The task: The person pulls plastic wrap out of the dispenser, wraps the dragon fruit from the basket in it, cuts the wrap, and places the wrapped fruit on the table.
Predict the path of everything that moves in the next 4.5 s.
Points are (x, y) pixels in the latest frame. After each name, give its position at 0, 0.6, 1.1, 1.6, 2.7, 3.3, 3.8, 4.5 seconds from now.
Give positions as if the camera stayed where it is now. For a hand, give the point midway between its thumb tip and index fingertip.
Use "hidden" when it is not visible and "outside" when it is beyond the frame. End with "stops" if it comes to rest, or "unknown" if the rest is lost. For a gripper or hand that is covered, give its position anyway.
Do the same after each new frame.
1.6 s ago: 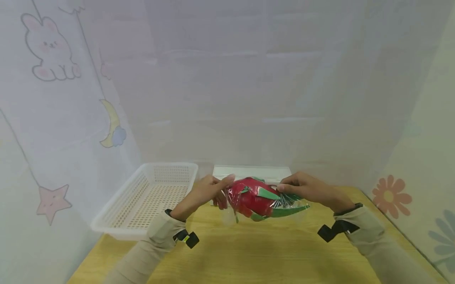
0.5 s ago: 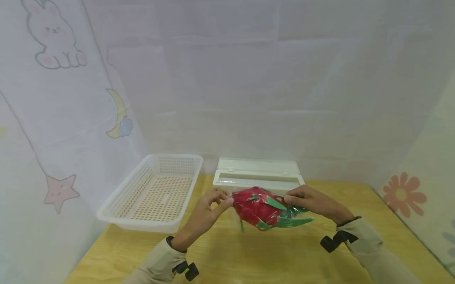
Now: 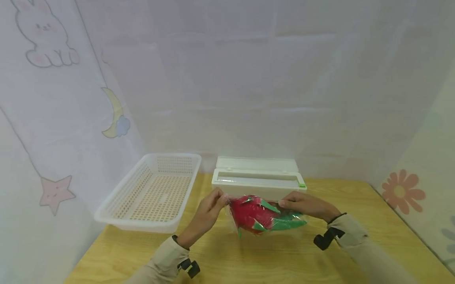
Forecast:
red and green dragon fruit: (257, 214) (253, 216) (253, 219) (252, 220) (257, 219) (259, 224) (258, 228) (258, 229)
clear plastic wrap sheet: (261, 210) (258, 211) (259, 212) (256, 215) (260, 214) (261, 218) stops
left hand: (231, 202) (232, 200) (235, 201) (233, 204) (243, 209) (249, 217) (249, 225) (251, 198)
right hand: (291, 211) (280, 213) (285, 202) (272, 222) (281, 221) (287, 223) (287, 229) (305, 197)

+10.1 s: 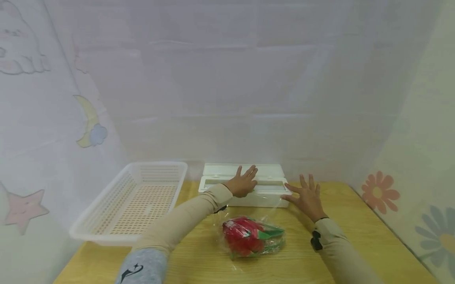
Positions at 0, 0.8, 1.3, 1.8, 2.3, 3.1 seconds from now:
left hand: (258, 188) (251, 188) (236, 188) (231, 188) (227, 188) (223, 189)

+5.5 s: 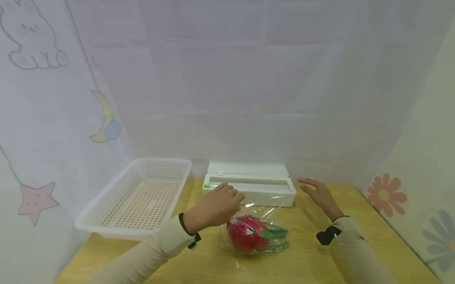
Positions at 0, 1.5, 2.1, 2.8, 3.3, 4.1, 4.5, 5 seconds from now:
left hand: (245, 206) (249, 235) (246, 234) (237, 224) (232, 221) (253, 228) (254, 235) (254, 234)
right hand: (304, 185) (269, 236) (270, 242) (267, 236) (270, 233) (277, 215) (269, 215) (274, 224)

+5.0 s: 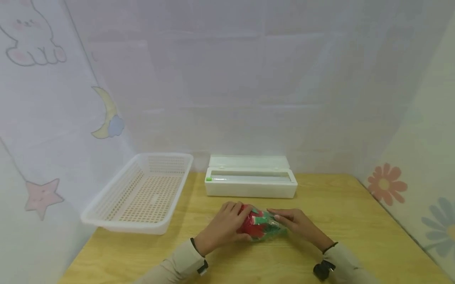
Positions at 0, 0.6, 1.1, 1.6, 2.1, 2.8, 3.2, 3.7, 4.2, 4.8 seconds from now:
clear plastic wrap sheet: (258, 224) (250, 223) stops
left hand: (257, 226) (240, 208) (224, 236) (218, 225) (218, 220) (230, 207) (238, 206) (231, 205) (235, 213) (229, 219)
right hand: (276, 215) (273, 226) (266, 226) (269, 226) stops

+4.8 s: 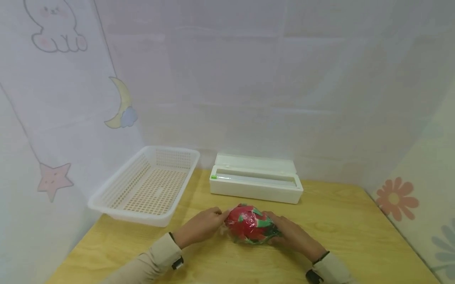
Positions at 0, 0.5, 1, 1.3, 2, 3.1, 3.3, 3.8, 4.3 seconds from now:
left hand: (231, 219) (234, 237) (227, 227) (226, 217) (231, 213) (235, 208) (236, 209) (239, 206) (243, 205)

